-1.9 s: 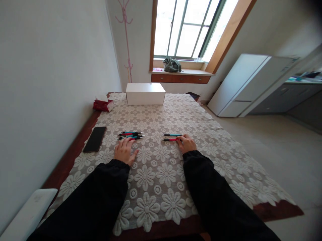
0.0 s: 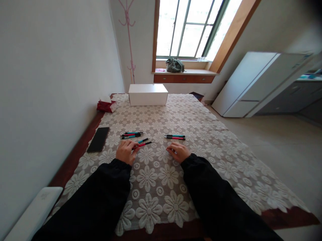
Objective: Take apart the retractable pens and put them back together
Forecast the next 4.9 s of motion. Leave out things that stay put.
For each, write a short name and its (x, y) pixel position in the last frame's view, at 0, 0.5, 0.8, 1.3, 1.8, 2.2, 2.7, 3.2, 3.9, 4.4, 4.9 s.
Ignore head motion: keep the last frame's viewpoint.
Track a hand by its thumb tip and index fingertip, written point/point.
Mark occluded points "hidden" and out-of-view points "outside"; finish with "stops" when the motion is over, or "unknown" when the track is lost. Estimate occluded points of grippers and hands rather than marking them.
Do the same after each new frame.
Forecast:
red and black pen: (142, 145) (158, 156) (158, 156) (157, 163) (157, 162) (157, 161) (157, 161) (156, 162) (161, 156) (170, 151) (171, 148)
left hand: (138, 147)/(138, 146) (157, 167)/(156, 164) (150, 158)/(150, 149) (153, 164)/(151, 163) (153, 163)/(152, 163) (153, 161)/(152, 162) (153, 162)/(152, 160) (151, 161)/(149, 166) (150, 159)/(148, 163) (149, 159)/(148, 162) (153, 163)/(153, 163)
right hand: (168, 149)/(167, 151) (156, 161)/(153, 159) (158, 159)/(154, 158) (156, 163)/(160, 166) (156, 163)/(157, 163) (157, 161)/(157, 163) (156, 162)/(155, 162) (156, 163)/(155, 163) (160, 157)/(158, 158) (169, 151)/(167, 151) (157, 162)/(155, 162)

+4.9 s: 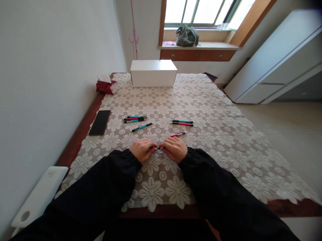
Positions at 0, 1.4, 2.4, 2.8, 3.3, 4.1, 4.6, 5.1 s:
red and black pen: (178, 135) (178, 135) (177, 136) (171, 140) (175, 138) (180, 138) stops
black pen grip section: (154, 148) (149, 141) stops
left hand: (157, 150)/(156, 150) (150, 143)/(152, 141) (151, 149)/(152, 148) (151, 148)/(152, 147) (150, 147)/(153, 145) (155, 151)/(155, 150) (154, 150)/(155, 151) (152, 146)/(153, 146)
right hand: (161, 149)/(160, 149) (170, 147)/(160, 145) (178, 136)/(174, 135) (173, 141)/(168, 142) (176, 138)/(172, 138) (163, 148)/(163, 148) (165, 144)/(165, 145) (175, 136)/(173, 137)

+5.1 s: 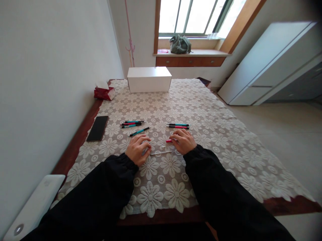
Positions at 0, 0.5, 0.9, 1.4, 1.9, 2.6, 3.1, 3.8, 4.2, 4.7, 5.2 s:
right hand: (171, 139)/(170, 140) (167, 144)/(166, 146) (167, 144)/(166, 145) (172, 145)/(167, 147) (168, 147)/(164, 149) (164, 150)/(163, 150) (161, 151)/(161, 151) (160, 151)/(159, 152) (163, 147)/(160, 147) (166, 147)/(166, 148) (166, 149)/(166, 152)

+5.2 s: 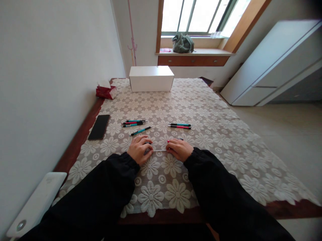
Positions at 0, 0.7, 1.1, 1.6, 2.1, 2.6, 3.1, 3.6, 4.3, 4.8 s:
red and black pen: (177, 140) (177, 140) (177, 140) (177, 140) (177, 140) (177, 140) (177, 140) (175, 141) (174, 141) (162, 151)
right hand: (168, 149)/(167, 152) (167, 148)/(166, 150) (167, 146)/(167, 149) (166, 147)/(166, 150) (165, 149)/(166, 151) (173, 143)/(168, 141) (170, 148)/(169, 147) (166, 147)/(165, 149) (171, 141)/(170, 141) (160, 152)/(159, 152)

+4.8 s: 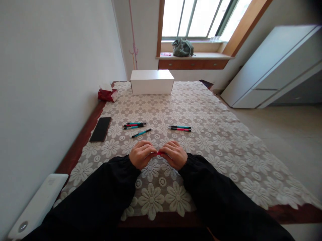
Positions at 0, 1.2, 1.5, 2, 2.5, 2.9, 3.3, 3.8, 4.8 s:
red and black pen: (162, 153) (176, 141) (171, 145) (170, 147) (163, 152) (164, 153) (163, 154) (163, 153) (168, 145)
thin white ink refill: (156, 153) (159, 152) (158, 147) (158, 148) (157, 150) (158, 152) (157, 152) (157, 151) (160, 146)
left hand: (157, 155)/(157, 154) (152, 153)/(152, 154) (151, 150)/(151, 150) (151, 150)/(151, 150) (155, 153)/(155, 153) (156, 153)/(156, 153) (155, 152)/(154, 152) (155, 152)/(155, 152) (150, 152)/(153, 143)
right hand: (160, 155)/(160, 154) (174, 142)/(171, 141) (171, 145)/(166, 145) (170, 147)/(167, 148) (163, 153)/(158, 152) (162, 154)/(160, 154) (160, 153)/(159, 154) (160, 153)/(159, 153) (167, 148)/(163, 149)

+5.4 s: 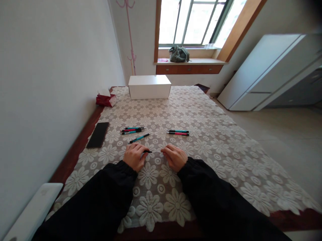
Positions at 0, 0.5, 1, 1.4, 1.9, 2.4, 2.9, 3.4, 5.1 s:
red and black pen: (166, 152) (162, 156) (159, 158) (160, 159) (159, 158) (158, 156) (158, 155) (165, 148) (178, 138)
teal and black pen: (139, 139) (139, 139) (139, 139) (139, 139) (139, 139) (139, 139) (139, 139) (139, 139) (147, 148)
black pen grip section: (147, 151) (150, 155) (152, 158) hidden hidden hidden hidden hidden hidden
left hand: (147, 153)/(148, 152) (151, 156)/(152, 155) (155, 160)/(155, 158) (154, 160)/(155, 158) (154, 160)/(155, 158) (153, 157)/(153, 155) (152, 156)/(150, 155) (149, 153)/(149, 147) (142, 151)/(144, 148)
right hand: (164, 153)/(161, 153) (160, 157)/(156, 155) (159, 159)/(157, 158) (158, 160)/(157, 156) (158, 159)/(159, 158) (160, 157)/(160, 159) (160, 157)/(160, 157) (169, 149)/(167, 149) unknown

